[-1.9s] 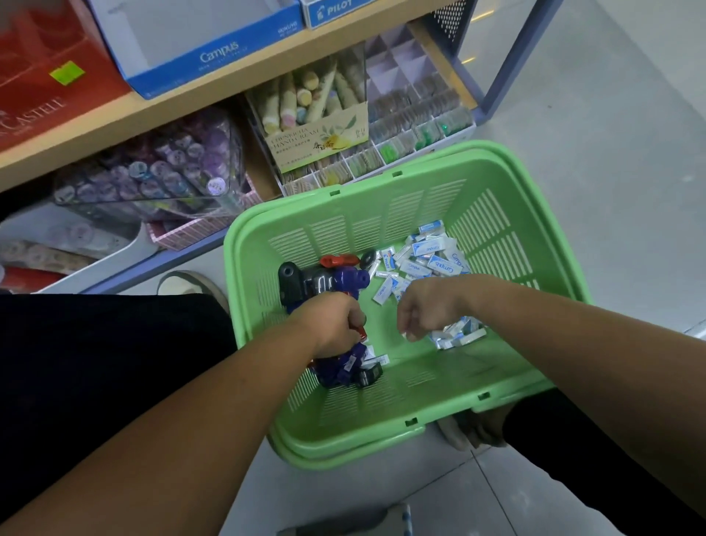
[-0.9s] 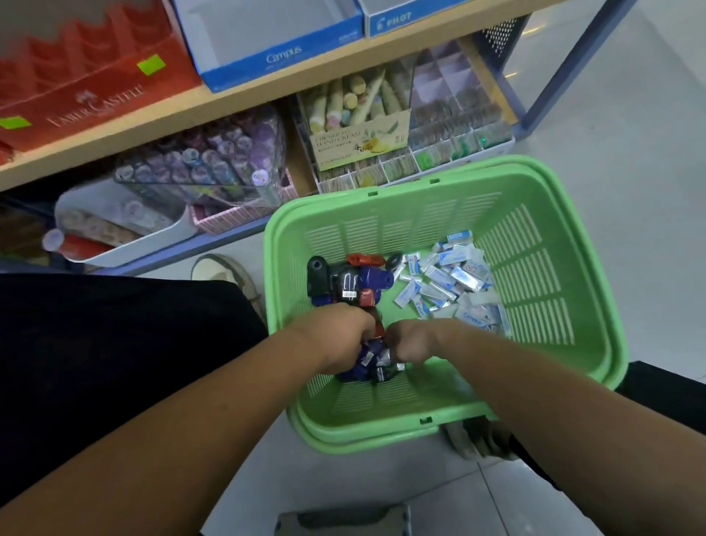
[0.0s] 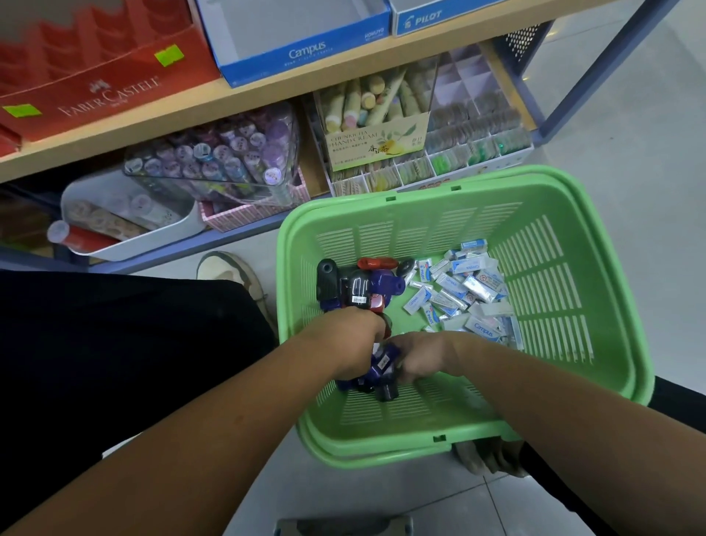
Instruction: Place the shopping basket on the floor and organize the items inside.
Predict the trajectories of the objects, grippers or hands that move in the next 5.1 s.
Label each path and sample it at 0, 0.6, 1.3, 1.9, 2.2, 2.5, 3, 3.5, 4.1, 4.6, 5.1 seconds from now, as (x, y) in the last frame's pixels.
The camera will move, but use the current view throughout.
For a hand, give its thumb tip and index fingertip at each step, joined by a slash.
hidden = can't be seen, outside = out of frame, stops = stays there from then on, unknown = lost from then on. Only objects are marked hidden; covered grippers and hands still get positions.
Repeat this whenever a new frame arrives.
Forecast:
bunch of red, blue and black sharpeners: (359, 301) (357, 306) (362, 305) (362, 304) (362, 304) (362, 304) (374, 322) (364, 310) (363, 333) (359, 320) (359, 326)
left hand: (358, 344)/(378, 341) (355, 342)/(380, 335) (371, 340)/(384, 333) (387, 350)/(411, 339) (390, 355)/(401, 350) (474, 307)/(462, 299) (363, 319)/(376, 310) (370, 349)/(374, 331) (372, 289)/(382, 283) (331, 300)/(338, 291) (329, 295)/(338, 300)
right hand: (404, 384)/(383, 367) (395, 388)/(371, 362) (440, 318)/(427, 307) (465, 288)/(466, 265) (460, 284)/(464, 278) (482, 240)/(483, 226) (405, 324)/(403, 325) (390, 330)/(396, 337) (380, 342)/(385, 346) (376, 362)/(363, 329) (369, 370)/(365, 336)

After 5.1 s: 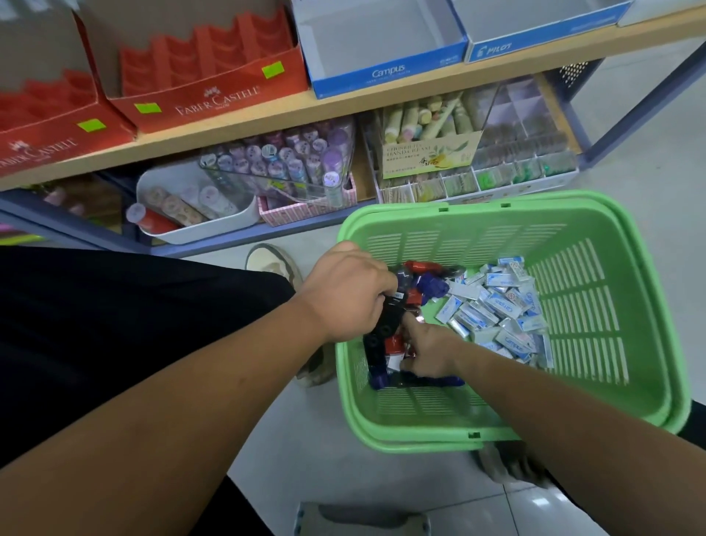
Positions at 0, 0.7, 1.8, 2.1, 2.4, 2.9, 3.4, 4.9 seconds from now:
bunch of red, blue and black sharpeners: (395, 326) (396, 322) (422, 326) (422, 327) (414, 328) (418, 327) (426, 328) (421, 323)
left hand: (379, 292)/(386, 298) (377, 292)/(383, 300) (399, 354)/(413, 352) (390, 348)/(400, 344) (384, 368)/(397, 350) (389, 352)/(404, 343) (406, 356)/(426, 351) (411, 369)/(404, 371)
right hand: (402, 368)/(400, 336) (388, 367)/(388, 326) (482, 303)/(487, 282) (487, 300)/(488, 280) (456, 350)/(455, 333) (469, 363)/(465, 363) (461, 355)/(458, 349) (459, 361)/(462, 361)

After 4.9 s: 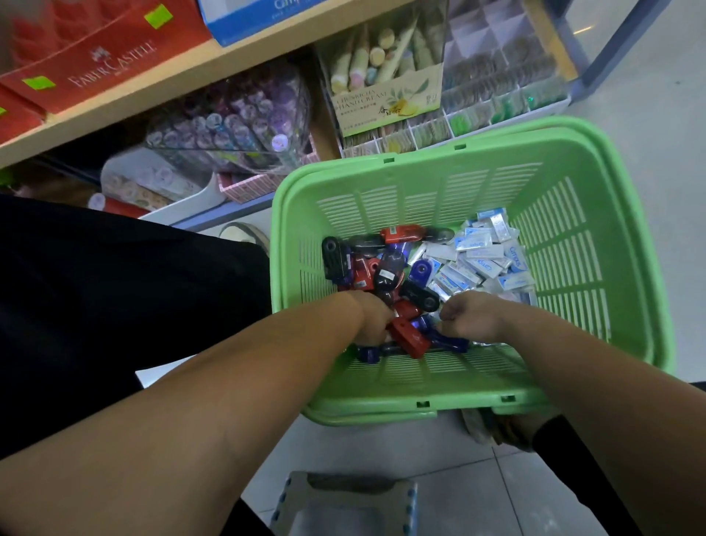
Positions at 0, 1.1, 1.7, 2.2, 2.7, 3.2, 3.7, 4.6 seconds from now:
bunch of red, blue and black sharpeners: (392, 290) (391, 295) (391, 298) (408, 307) (395, 325) stops
small white and blue eraser: hidden hidden (403, 367) (411, 334) (418, 280) hidden hidden hidden
left hand: (387, 338)/(381, 340) (396, 349)/(385, 356) (386, 366)/(400, 365) (400, 345)/(408, 331) (417, 291)/(416, 279) (390, 292)/(403, 275) (320, 297)/(329, 276) (322, 292)/(337, 271)
right hand: (434, 326)/(440, 326) (440, 331)/(443, 330) (435, 333)/(439, 330) (428, 325)/(438, 333) (464, 287)/(465, 300) (430, 253)/(432, 249) (356, 339)/(354, 328) (346, 369)/(343, 369)

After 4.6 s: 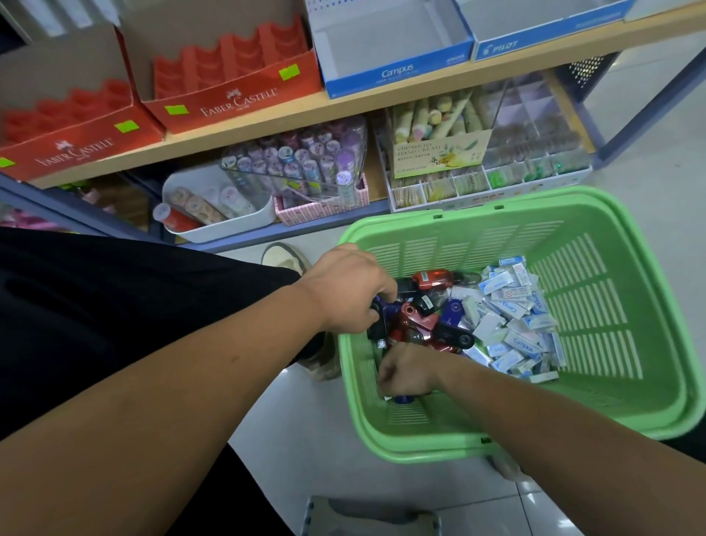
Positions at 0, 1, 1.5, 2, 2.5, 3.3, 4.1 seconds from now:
bunch of red, blue and black sharpeners: (417, 323) (437, 330) (436, 329) (437, 329) (435, 326) (435, 337) (432, 340)
left hand: (382, 313)/(394, 295) (412, 324)/(381, 294) (419, 335)/(383, 286) (411, 306)/(389, 273) (417, 321)/(411, 299) (417, 295)/(414, 303) (420, 293)/(428, 286)
right hand: (385, 390)/(380, 390) (459, 293)/(459, 288) (464, 314)/(457, 294) (449, 294)/(447, 273) (439, 284)/(436, 278) (439, 298)/(444, 302) (425, 286)/(425, 279)

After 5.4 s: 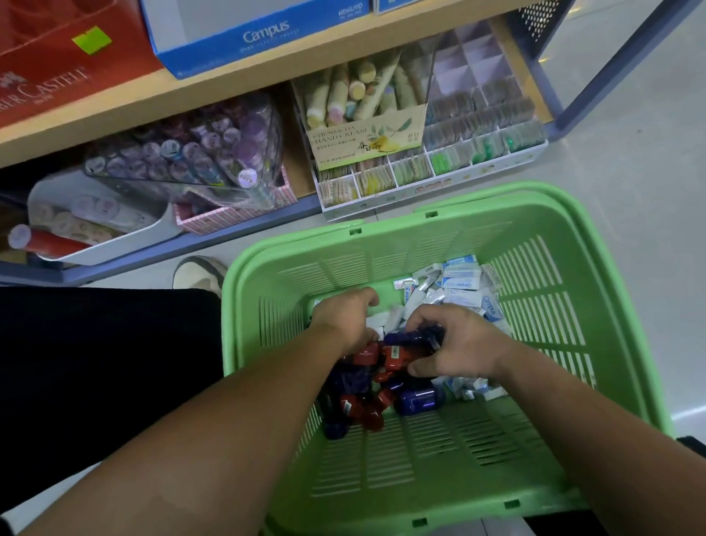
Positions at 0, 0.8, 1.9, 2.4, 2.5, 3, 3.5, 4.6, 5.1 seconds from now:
blue translucent sharpener: (410, 338) (414, 334) (387, 297) (379, 290) stops
small white and blue eraser: hidden hidden hidden hidden hidden (382, 312) (383, 304) (391, 293) (430, 301)
left hand: (376, 330)/(374, 303) (378, 336)/(369, 327) (374, 310)/(381, 294) (369, 312)/(375, 309) (383, 312)/(377, 321) (382, 319)/(372, 307) (394, 317)/(382, 299) (390, 302)/(391, 309) (433, 328)/(430, 295)
right hand: (412, 372)/(410, 342) (419, 370)/(415, 331) (426, 319)/(435, 313) (420, 322)/(418, 295) (429, 315)/(430, 288) (430, 305)/(433, 289) (421, 304)/(416, 296) (434, 300)/(428, 302) (458, 291)/(473, 276)

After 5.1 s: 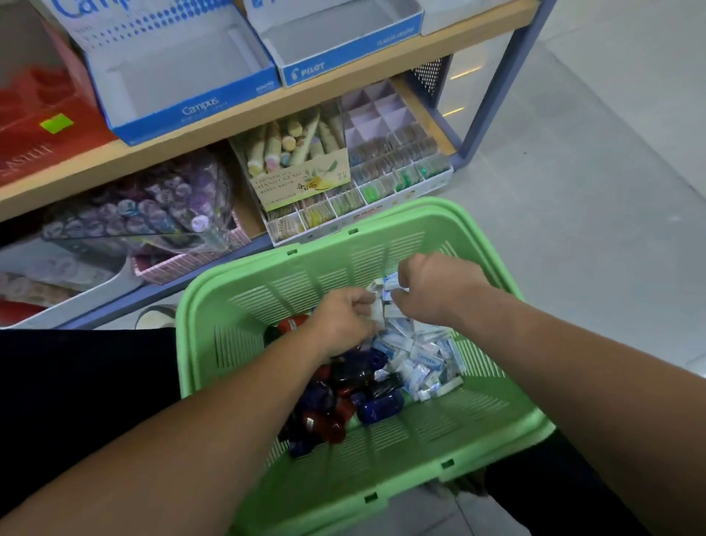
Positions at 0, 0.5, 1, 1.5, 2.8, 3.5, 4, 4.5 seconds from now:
bunch of red, blue and black sharpeners: (340, 389) (330, 383) (321, 389) (303, 380) (316, 365) (312, 374) (322, 356) (322, 389)
small white and blue eraser: hidden hidden hidden hidden hidden (271, 387) (275, 376) (280, 363)
left hand: (381, 330)/(376, 303) (315, 377)/(324, 363) (292, 345)/(308, 329) (231, 305)/(234, 287) (237, 342)/(252, 339) (234, 337)/(252, 337) (199, 317)/(205, 293) (217, 318)/(224, 297)
right hand: (392, 290)/(406, 278) (365, 411)/(374, 386) (326, 339)/(347, 344) (289, 414)/(300, 372) (271, 423)/(274, 365) (311, 407)/(294, 380) (294, 408)/(283, 374) (281, 386)/(284, 363)

